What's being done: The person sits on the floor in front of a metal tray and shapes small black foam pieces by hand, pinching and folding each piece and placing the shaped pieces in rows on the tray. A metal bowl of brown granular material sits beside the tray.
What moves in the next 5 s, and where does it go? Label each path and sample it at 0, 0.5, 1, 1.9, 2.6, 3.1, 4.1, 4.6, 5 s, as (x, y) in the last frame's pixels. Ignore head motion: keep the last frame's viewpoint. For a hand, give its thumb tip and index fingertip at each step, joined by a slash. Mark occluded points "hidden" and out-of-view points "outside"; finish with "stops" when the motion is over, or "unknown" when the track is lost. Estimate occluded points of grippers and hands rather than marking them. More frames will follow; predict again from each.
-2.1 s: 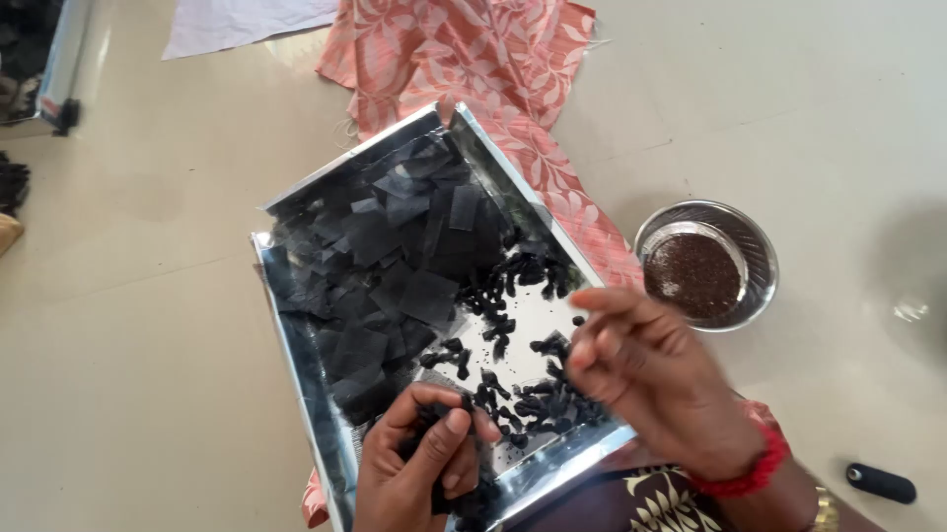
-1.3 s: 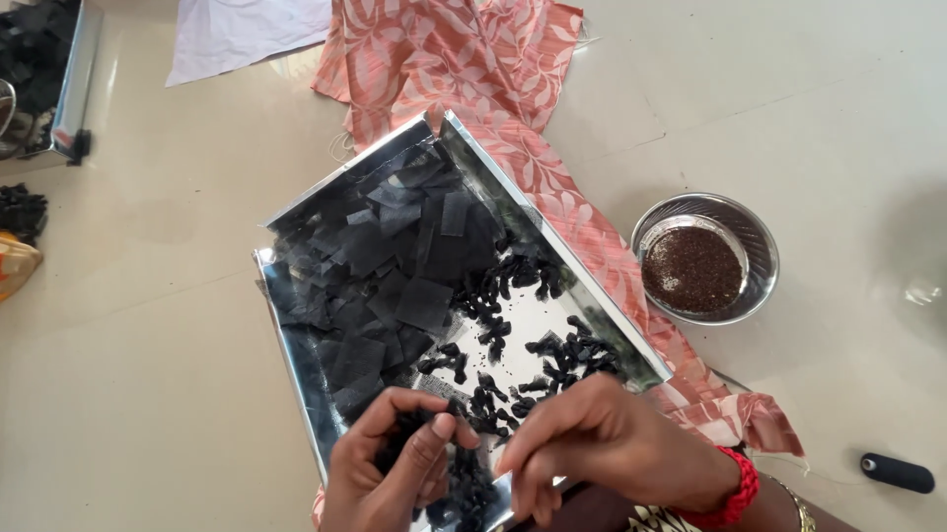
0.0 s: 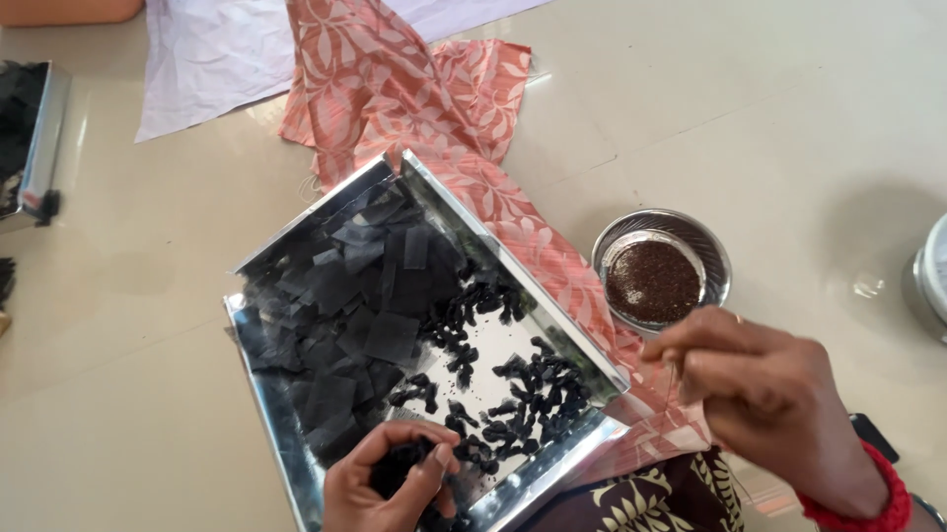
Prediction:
strung bunch of black pieces: (408, 473) (445, 485) (450, 491) (452, 462) (499, 489) (501, 491) (445, 462) (439, 462) (448, 464)
left hand: (439, 446)/(441, 445) (449, 429)/(478, 418) (457, 435)/(489, 432) (425, 418)/(485, 415) (530, 478)/(538, 472) (535, 477)/(537, 488) (467, 428)/(473, 425) (466, 443)/(460, 434) (475, 458)/(480, 449)
right hand: (708, 385)/(712, 394) (520, 438)/(496, 412) (483, 449)/(471, 427) (508, 429)/(477, 413) (683, 291)/(655, 270) (569, 355)/(551, 352) (485, 442)/(473, 414) (494, 442)/(489, 442) (486, 469)/(479, 466)

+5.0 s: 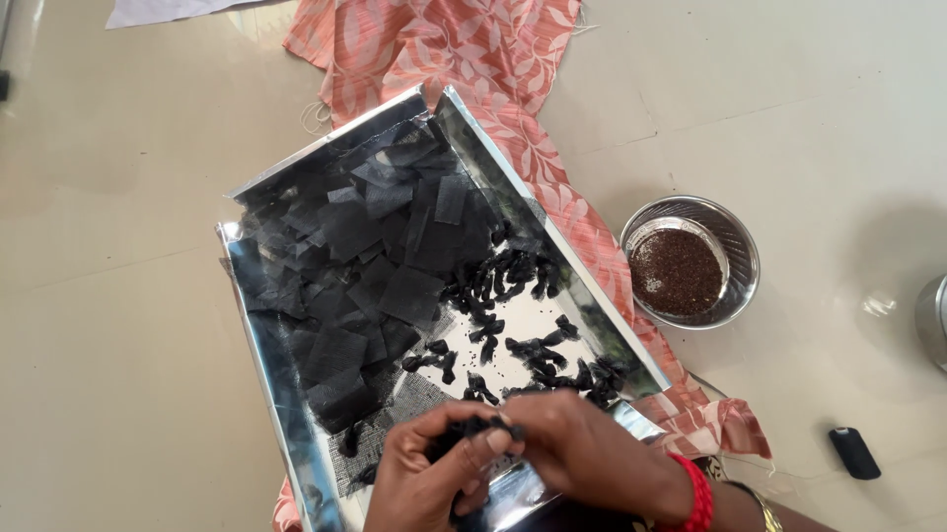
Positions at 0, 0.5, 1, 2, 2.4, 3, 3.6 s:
strung bunch of black pieces: (463, 443) (449, 445) (448, 443) (442, 433) (438, 454) (452, 468) (446, 437)
left hand: (495, 440)/(498, 430) (488, 436)/(486, 427) (484, 432)/(483, 414) (461, 410)/(475, 406) (445, 420)/(457, 413) (494, 457)/(490, 447) (467, 426)/(483, 418)
right hand: (503, 451)/(494, 446) (541, 384)/(530, 398) (526, 474)/(506, 472) (515, 445)/(470, 424) (706, 366)/(702, 369) (550, 503)/(542, 503) (524, 464)/(464, 431)

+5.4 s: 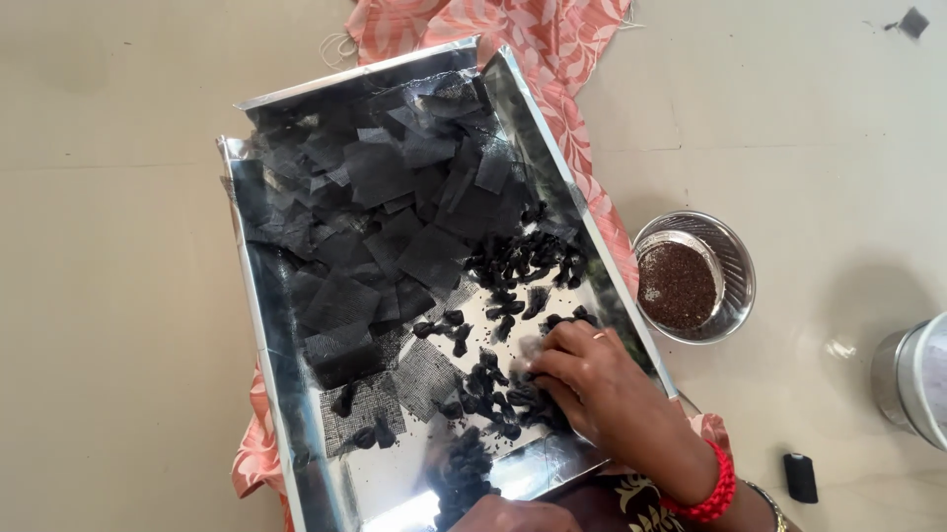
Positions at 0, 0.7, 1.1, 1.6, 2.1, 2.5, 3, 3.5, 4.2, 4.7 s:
strung bunch of black pieces: hidden (458, 456) (457, 457) (451, 444) (451, 445) (440, 439) (441, 442) (462, 449) (473, 467) (470, 471)
right hand: (542, 383)/(531, 364) (541, 458)/(516, 438) (533, 447)/(530, 405) (519, 441)/(498, 381) (566, 390)/(546, 378) (606, 415)/(588, 349) (564, 442)/(548, 459) (580, 377)/(552, 374) (564, 424)/(537, 407) (557, 431)/(526, 380)

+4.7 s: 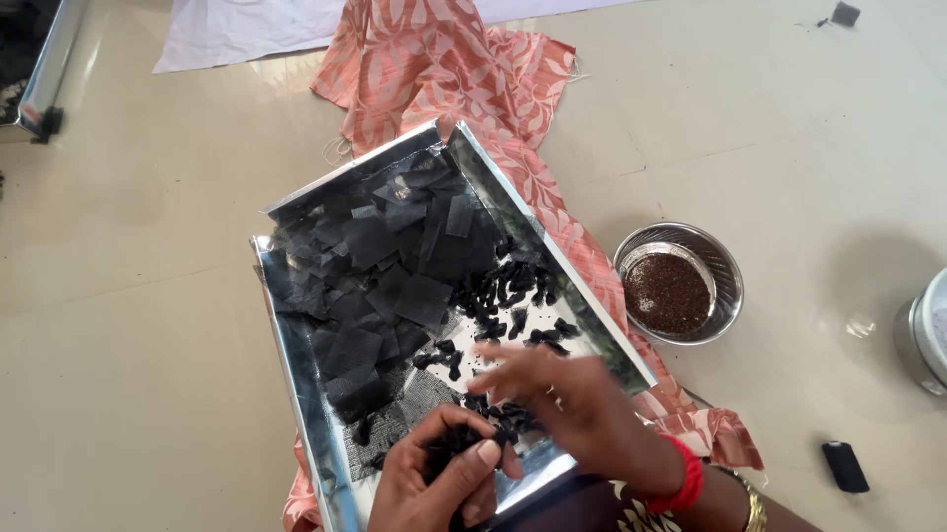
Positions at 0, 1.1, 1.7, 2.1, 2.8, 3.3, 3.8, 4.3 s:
strung bunch of black pieces: (456, 455) (434, 461) (445, 468) (451, 477) (407, 489) (443, 517) (486, 521) (445, 463)
left hand: (484, 443)/(482, 431) (449, 436)/(458, 428) (480, 453)/(490, 442) (487, 462)/(493, 441) (446, 489)/(437, 479) outside outside (474, 429)/(486, 418)
right hand: (517, 409)/(484, 369) (689, 362)/(666, 365) (531, 512)/(488, 459) (513, 446)/(475, 376) (665, 391)/(657, 401) (651, 391)/(620, 358) (512, 401)/(493, 401) (494, 429)/(489, 420)

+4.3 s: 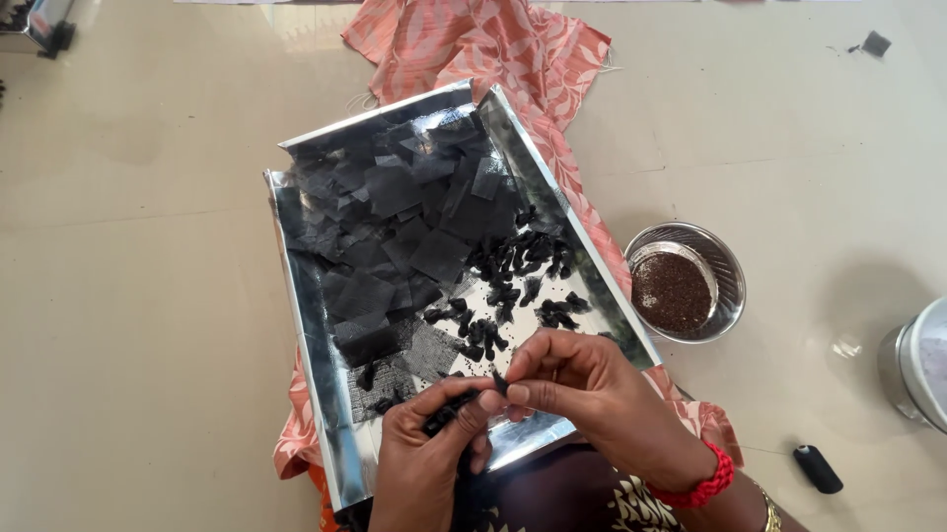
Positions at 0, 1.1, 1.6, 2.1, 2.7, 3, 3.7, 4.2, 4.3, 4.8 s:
left hand: (488, 394)/(499, 387) (480, 409)/(469, 412) (474, 397)/(467, 398) (483, 402)/(476, 401) (501, 417)/(506, 411) (484, 397)/(481, 397) (483, 398)/(483, 394) (460, 382)/(471, 383) (451, 377)/(468, 375) (458, 391)/(470, 390)
right hand: (517, 391)/(511, 383) (555, 372)/(540, 370) (501, 427)/(483, 409) (525, 421)/(524, 444) (526, 403)/(509, 399) (560, 367)/(552, 386) (548, 404)/(541, 419) (508, 399)/(474, 360) (513, 414)/(470, 395) (712, 354)/(686, 345)

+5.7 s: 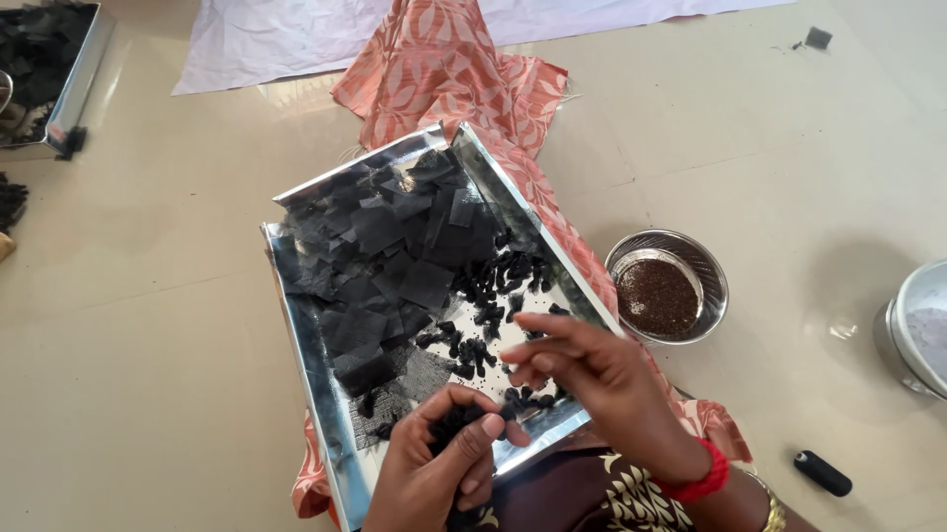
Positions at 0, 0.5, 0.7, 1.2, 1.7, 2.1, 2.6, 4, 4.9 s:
strung bunch of black pieces: (454, 443) (444, 435) (450, 431) (429, 443) (413, 458) (375, 487) (403, 507) (454, 433) (447, 419)
small twisted black piece: hidden hidden hidden hidden hidden hidden hidden (497, 393) (474, 394)
left hand: (488, 416)/(490, 413) (467, 400)/(473, 398) (462, 399)/(476, 393) (423, 396)/(434, 401) (440, 458)/(437, 440) (415, 463)/(403, 445) (452, 512)/(447, 521) (485, 402)/(495, 396) (481, 406)/(479, 407)
right hand: (548, 361)/(521, 320) (542, 431)/(467, 382) (523, 458)/(469, 445) (735, 307)/(732, 276) (754, 347)/(723, 307) (787, 397)/(733, 381) (903, 351)/(876, 344) (511, 399)/(502, 389) (501, 419)/(493, 392)

